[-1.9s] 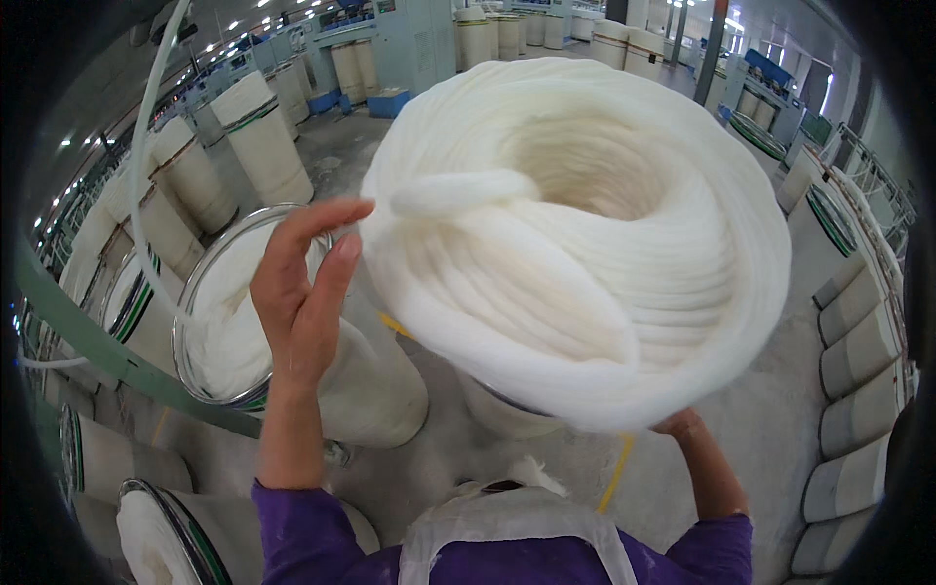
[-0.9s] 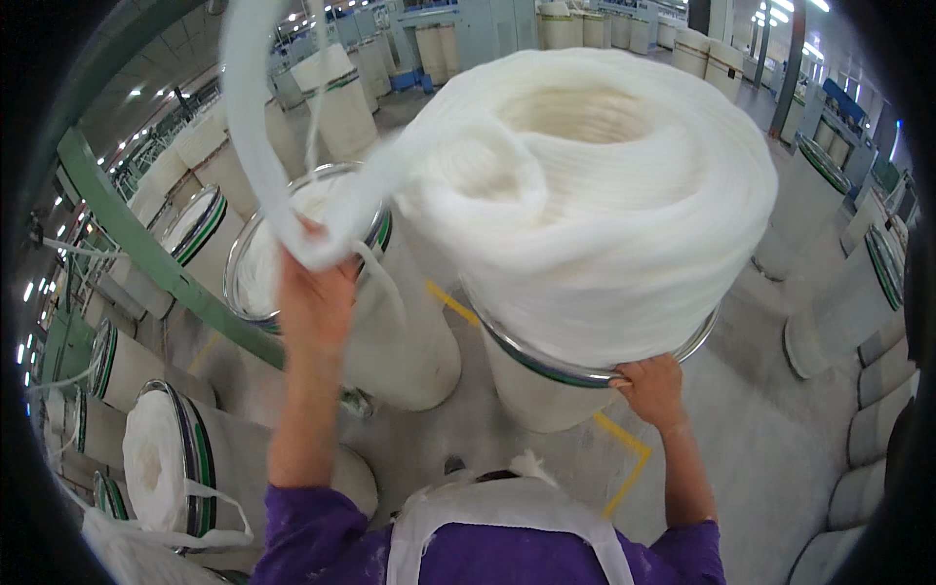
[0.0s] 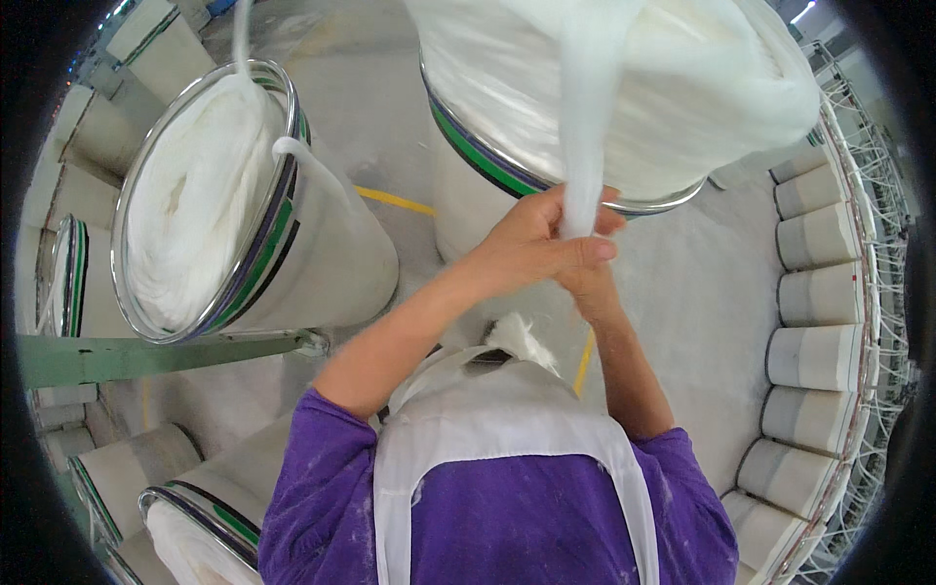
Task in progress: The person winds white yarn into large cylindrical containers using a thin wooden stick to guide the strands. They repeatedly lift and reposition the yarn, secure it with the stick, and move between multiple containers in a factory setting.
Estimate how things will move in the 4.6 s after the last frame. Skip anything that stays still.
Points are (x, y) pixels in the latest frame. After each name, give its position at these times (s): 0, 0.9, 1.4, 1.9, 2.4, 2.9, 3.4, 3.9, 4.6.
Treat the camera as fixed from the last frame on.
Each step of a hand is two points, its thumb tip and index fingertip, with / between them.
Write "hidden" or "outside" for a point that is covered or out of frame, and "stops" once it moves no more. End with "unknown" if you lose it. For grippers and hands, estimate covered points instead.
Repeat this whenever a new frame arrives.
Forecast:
thick white yarn strand: (584, 161) (465, 157) (465, 157) (486, 136) (433, 183) (433, 183) (433, 183) (432, 183) (413, 209)
white yarn strand tail: (319, 170) (314, 170) (346, 221) (343, 246) (367, 240) (358, 224) (345, 240) (326, 249) (352, 227)
thin wooden stick: hidden hidden (491, 302) (465, 221) (470, 242) (475, 267) (449, 269) (428, 270) (465, 217)
left hand: (603, 244)/(602, 198) (344, 188)/(320, 182) (382, 251)/(395, 243) (392, 287)/(406, 286) (451, 301)/(460, 297) (391, 225)/(412, 221) (375, 246)/(396, 238) (351, 260)/(371, 253) (410, 251)/(421, 243)
right hand: (539, 257)/(536, 240) (548, 349)/(552, 346) (517, 312)/(513, 301) (477, 232)/(482, 225) (439, 295)/(455, 284) (446, 296)/(457, 305) (543, 348)/(550, 341) (476, 268)/(462, 256) (429, 255)/(436, 239)

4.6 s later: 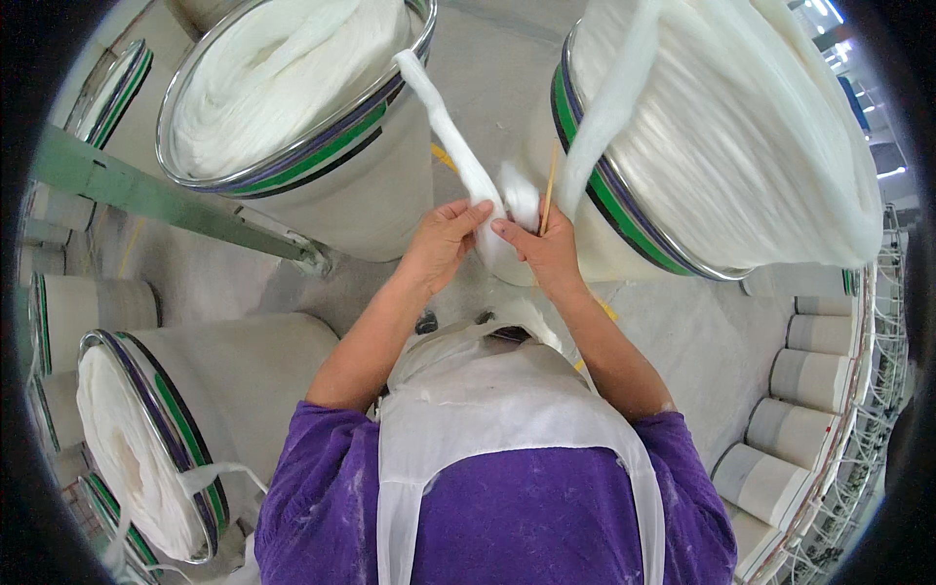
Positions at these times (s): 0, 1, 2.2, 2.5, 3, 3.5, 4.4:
thick white yarn strand: (588, 146) (594, 136) (599, 101) (590, 102) (586, 99) (584, 91) (560, 106)
white yarn strand tail: (458, 149) (442, 146) (456, 112) (439, 120) (452, 107) (427, 114) (404, 123)
thin wooden stick: (548, 197) (550, 233) (567, 279) (568, 217) (576, 204) (579, 207) (578, 223)
left hand: (484, 204)/(494, 203) (474, 184)/(484, 164) (503, 165)/(508, 161) (490, 152)/(491, 146) (494, 153)/(493, 133) (493, 149)/(498, 115) (452, 111)/(469, 104)
right hand: (501, 216)/(510, 205) (514, 256)/(522, 266) (524, 254)/(525, 233) (624, 242)/(591, 251) (624, 230)/(633, 237) (617, 233)/(631, 234) (597, 246)/(610, 243)

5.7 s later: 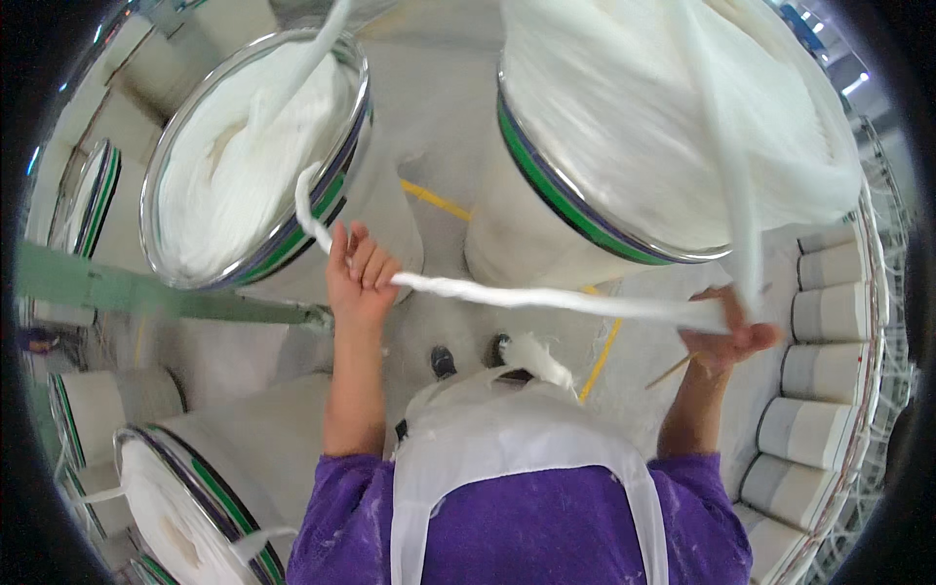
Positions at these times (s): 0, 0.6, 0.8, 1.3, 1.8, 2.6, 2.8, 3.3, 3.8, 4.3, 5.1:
thick white yarn strand: (665, 312) (444, 177) (444, 177) hidden hidden hidden hidden hidden hidden hidden hidden
white yarn strand tail: (319, 234) (355, 217) (355, 217) hidden hidden hidden hidden hidden hidden hidden hidden
thin wooden stick: (673, 370) (699, 404) (728, 369) (698, 304) hidden hidden hidden hidden hidden hidden hidden
left hand: (336, 228)/(359, 228) (509, 379)/(510, 379) (556, 382)/(557, 379) (688, 299)/(694, 306) (701, 201)/(701, 204) (620, 189)/(618, 193) (582, 129)/(578, 130) (504, 100)/(500, 105) (445, 105)/(446, 110) (308, 87)/(307, 94) (203, 170)/(203, 174)
right hand: (745, 318)/(705, 312) (728, 362)/(716, 358) (747, 366)/(723, 363) (700, 315)/(697, 310) (751, 283)/(748, 284) (641, 78)/(637, 80) (626, 85)/(624, 89) (525, 43)/(522, 43) (416, 20)/(417, 23) (355, 35)/(359, 35) (242, 88)/(240, 89)

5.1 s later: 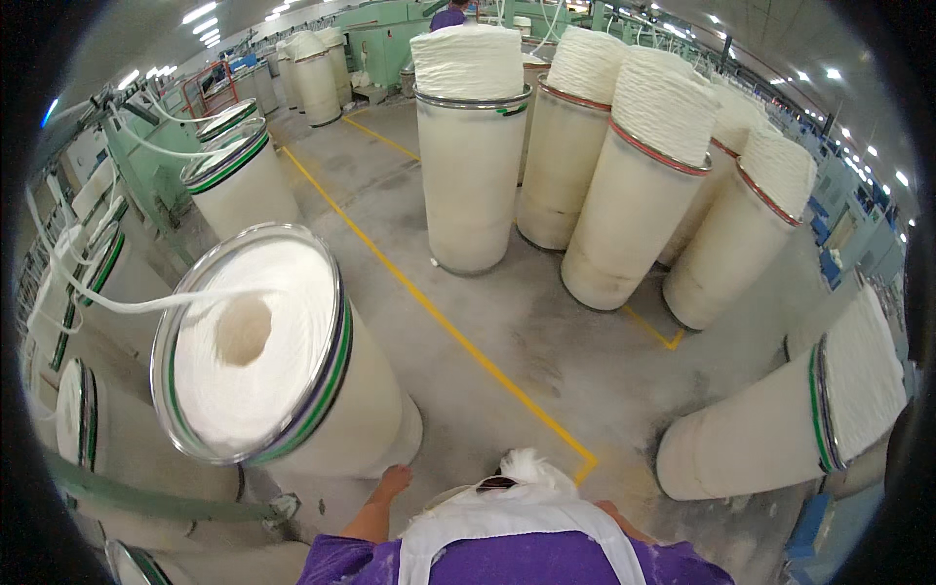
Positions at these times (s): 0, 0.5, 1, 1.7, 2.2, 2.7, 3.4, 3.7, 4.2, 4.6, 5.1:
green-banded can heaped with white yarn: (471, 154) (471, 154) (464, 114) (453, 91) (409, 97) (347, 106) (306, 142) (307, 133) hidden hidden hidden
red-banded can heaped with white yarn: (638, 187) (638, 187) (638, 187) (638, 187) (638, 187) (638, 187) (638, 187) (611, 144) (628, 172) (617, 176) (595, 167)
left hand: (408, 482)/(409, 476) (414, 401)/(413, 406) (381, 289)/(377, 293) (415, 121)/(412, 113) (344, 131)/(346, 123) (294, 140)/(292, 126) (345, 167)/(341, 174) (389, 165)/(386, 172) (391, 149)/(389, 155) (393, 142)/(392, 146) (414, 107)/(413, 109)
right hand: (582, 522)/(583, 517) (537, 256)/(541, 257) (492, 106)/(498, 103) (430, 121)/(436, 115) (436, 127)/(428, 124) (374, 127)/(373, 122) (480, 104)/(482, 98) (551, 95)/(555, 91) (565, 100)/(573, 107) (550, 92)/(553, 99) (536, 70)/(543, 82)

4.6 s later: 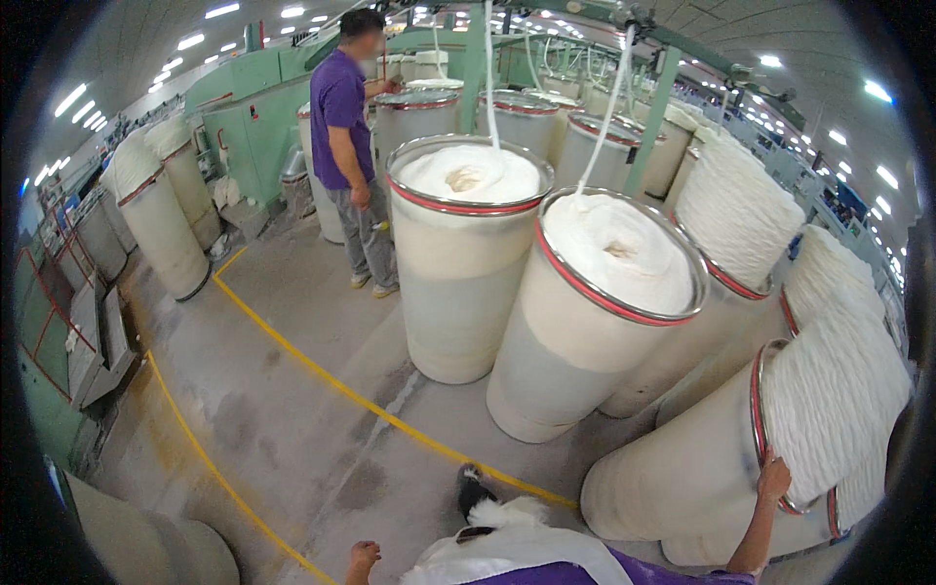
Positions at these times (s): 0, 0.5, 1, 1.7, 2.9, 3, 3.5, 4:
red-banded can heaped with white yarn: (746, 442) (730, 443) (708, 469) (756, 445) (683, 384) (669, 385) (646, 384) (648, 377)
red-banded can of coiled white yarn: (462, 252) (462, 252) (462, 252) (500, 202) (515, 138) (515, 138) (528, 148) (514, 144)
left hand: (377, 545)/(375, 545) (367, 420)/(364, 418) (431, 223)/(440, 194) (467, 186)/(474, 169) (547, 202)/(567, 177) (545, 180)/(553, 162) (531, 148)/(524, 142) (539, 160)/(530, 160)
right hand: (772, 450)/(774, 470) (727, 348)/(729, 373) (692, 331)/(695, 355) (678, 364)/(694, 375) (604, 290)/(616, 301) (597, 288)/(609, 300) (600, 272)/(606, 283) (603, 264)/(608, 283)

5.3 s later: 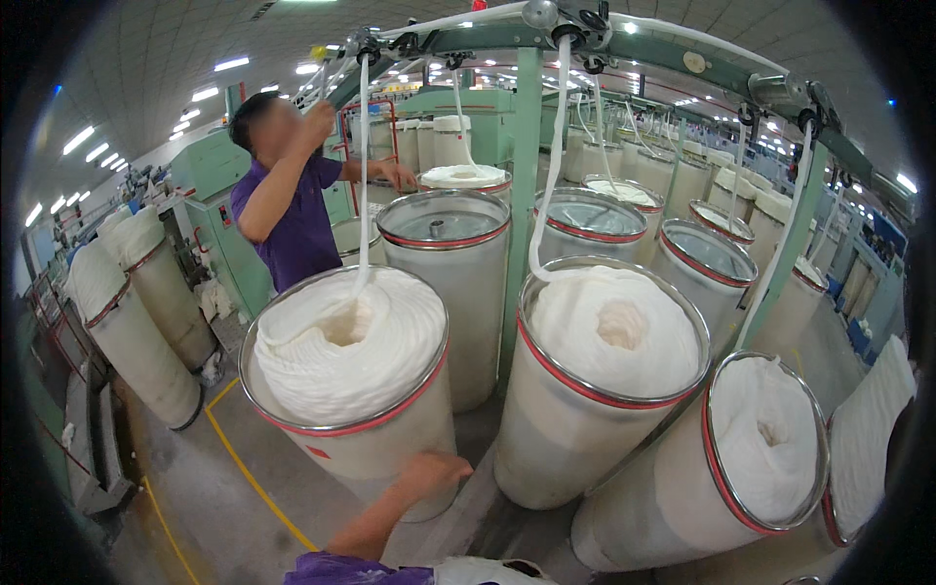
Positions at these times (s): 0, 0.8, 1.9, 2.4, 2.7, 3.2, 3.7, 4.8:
left hand: (464, 469)/(460, 464) (443, 378)/(426, 387) (444, 359)/(435, 372) stops

